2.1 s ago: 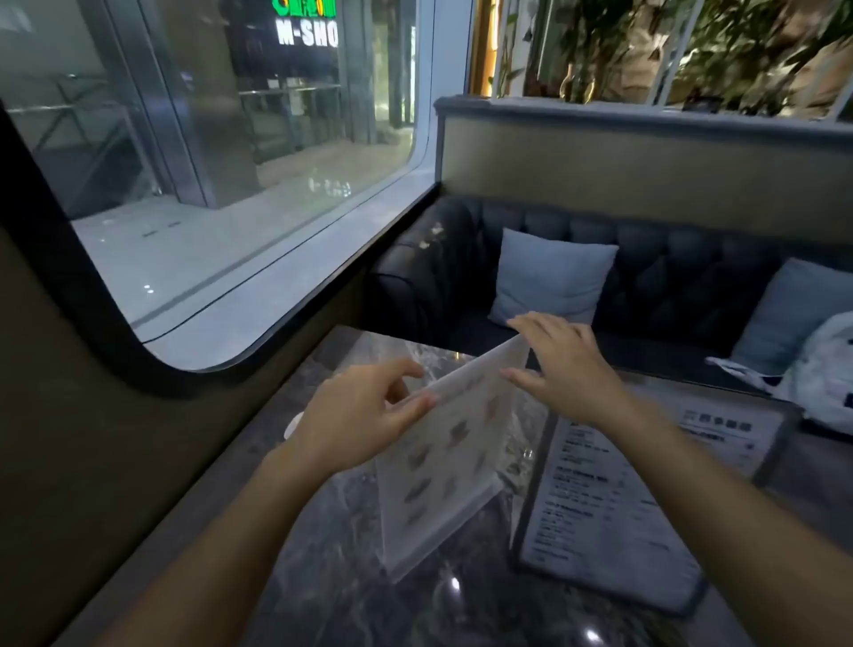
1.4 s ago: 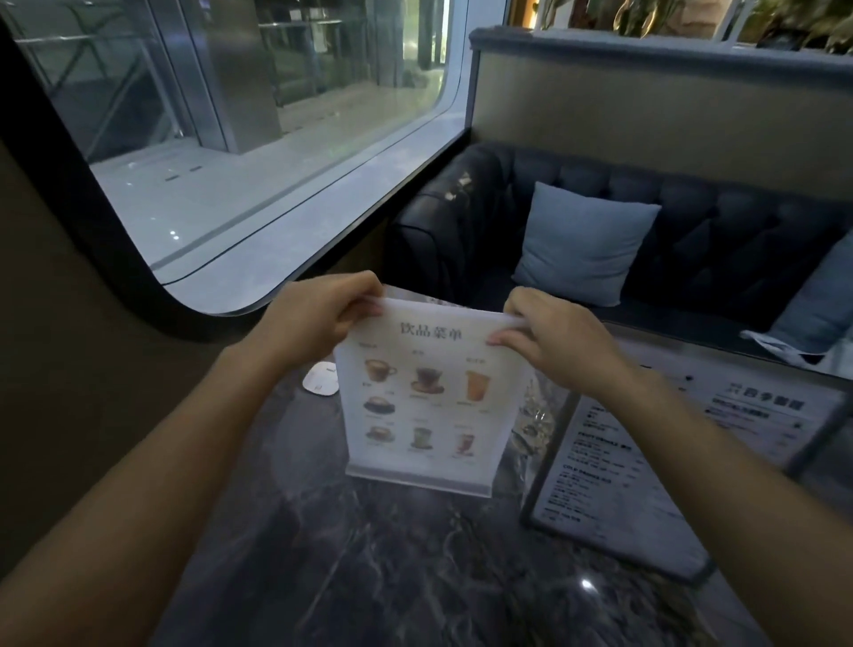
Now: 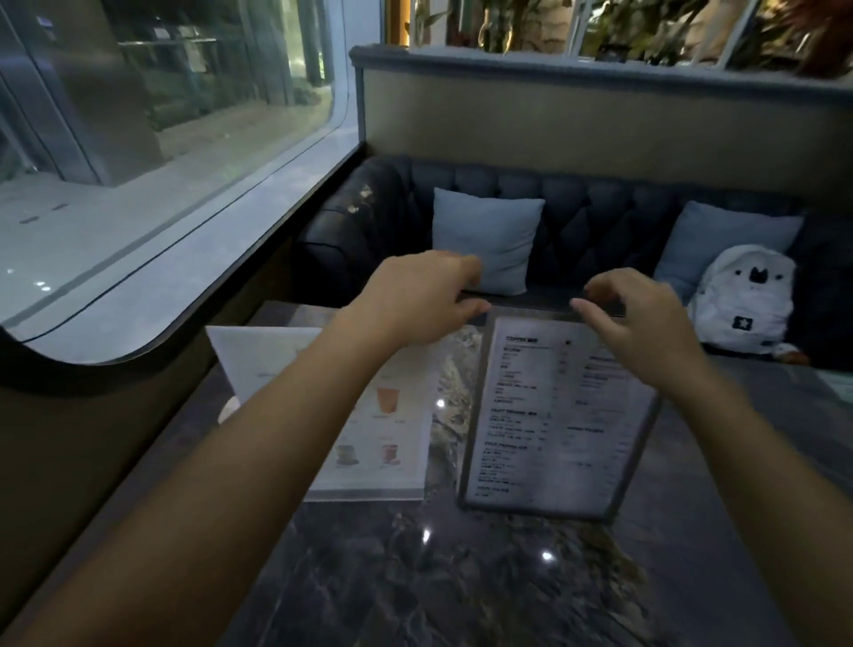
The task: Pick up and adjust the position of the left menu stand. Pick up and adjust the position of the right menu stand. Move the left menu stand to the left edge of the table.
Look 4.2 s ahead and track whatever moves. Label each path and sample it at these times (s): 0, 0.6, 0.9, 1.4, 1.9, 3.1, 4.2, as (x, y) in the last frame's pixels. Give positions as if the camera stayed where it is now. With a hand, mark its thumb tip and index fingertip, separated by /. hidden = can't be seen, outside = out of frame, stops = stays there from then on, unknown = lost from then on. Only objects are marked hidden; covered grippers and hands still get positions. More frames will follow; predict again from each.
clear acrylic menu stand with drink pictures: (344, 416) (344, 416) (344, 416) (344, 416) (344, 416) (290, 416) outside
left hand: (489, 298)/(474, 278) (496, 299)/(505, 300) (495, 299)/(510, 297) (491, 282)/(485, 259) (270, 303)/(221, 255) (177, 442)/(179, 449) outside
right hand: (573, 302)/(585, 297) (667, 337)/(665, 315) (673, 340)/(671, 320) (643, 310)/(656, 288) (416, 370)/(421, 338) (367, 365)/(373, 360) (31, 477)/(40, 457)

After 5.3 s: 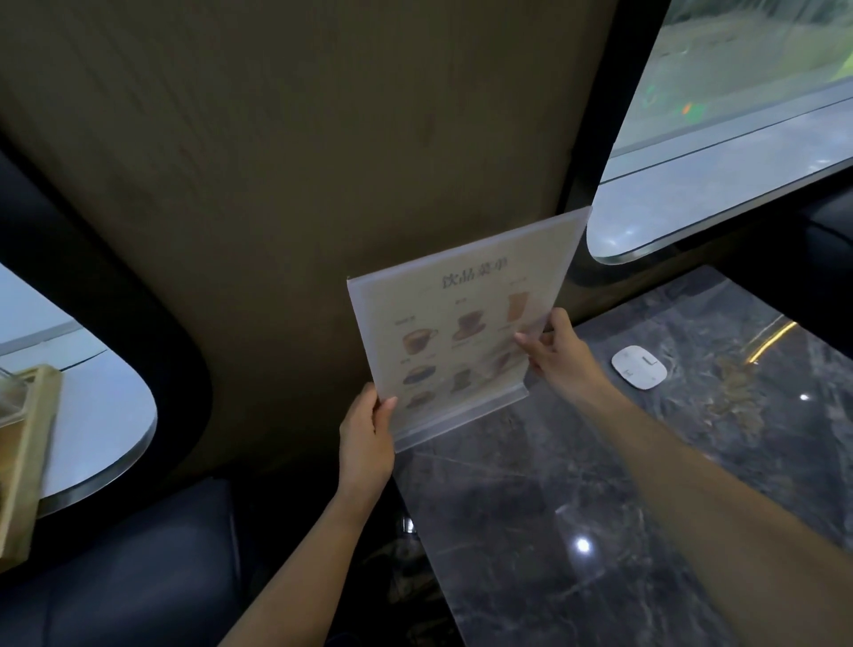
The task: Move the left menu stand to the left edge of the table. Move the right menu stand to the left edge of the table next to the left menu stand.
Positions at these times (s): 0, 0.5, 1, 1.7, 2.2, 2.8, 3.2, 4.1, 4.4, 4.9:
gray-framed text menu stand: outside outside outside outside outside outside outside outside outside (708, 279)
left hand: (393, 393)/(405, 380) (405, 388)/(401, 380) (375, 386)/(319, 355) outside outside outside outside outside (766, 372)/(784, 367) (619, 318)/(637, 308)
right hand: (513, 331)/(528, 327) (510, 329)/(526, 317) (535, 343)/(566, 315) outside unknown

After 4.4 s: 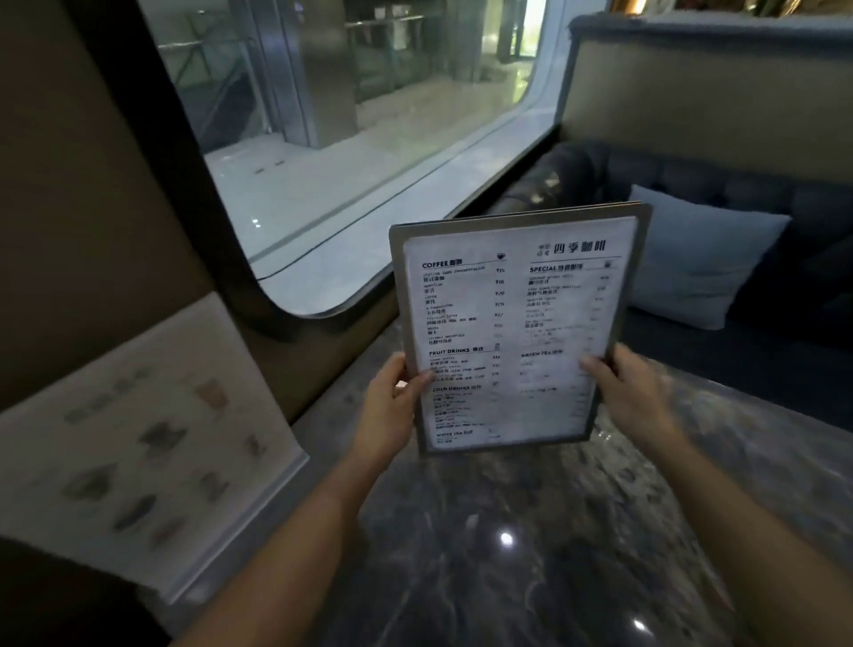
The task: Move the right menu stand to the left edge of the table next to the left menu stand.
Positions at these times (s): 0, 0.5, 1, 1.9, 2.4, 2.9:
gray-framed text menu stand: (513, 334) (384, 310) (367, 320) (348, 322) (334, 320) (329, 318)
left hand: (428, 369)/(434, 361) (334, 364)/(334, 353) (326, 372)/(327, 363) (337, 411)/(335, 394) (337, 411)/(334, 396) (336, 412)/(327, 407)
right hand: (582, 353)/(578, 344) (440, 308)/(435, 297) (418, 313)/(415, 308) (422, 355)/(422, 345) (409, 367)/(418, 341) (399, 370)/(413, 338)

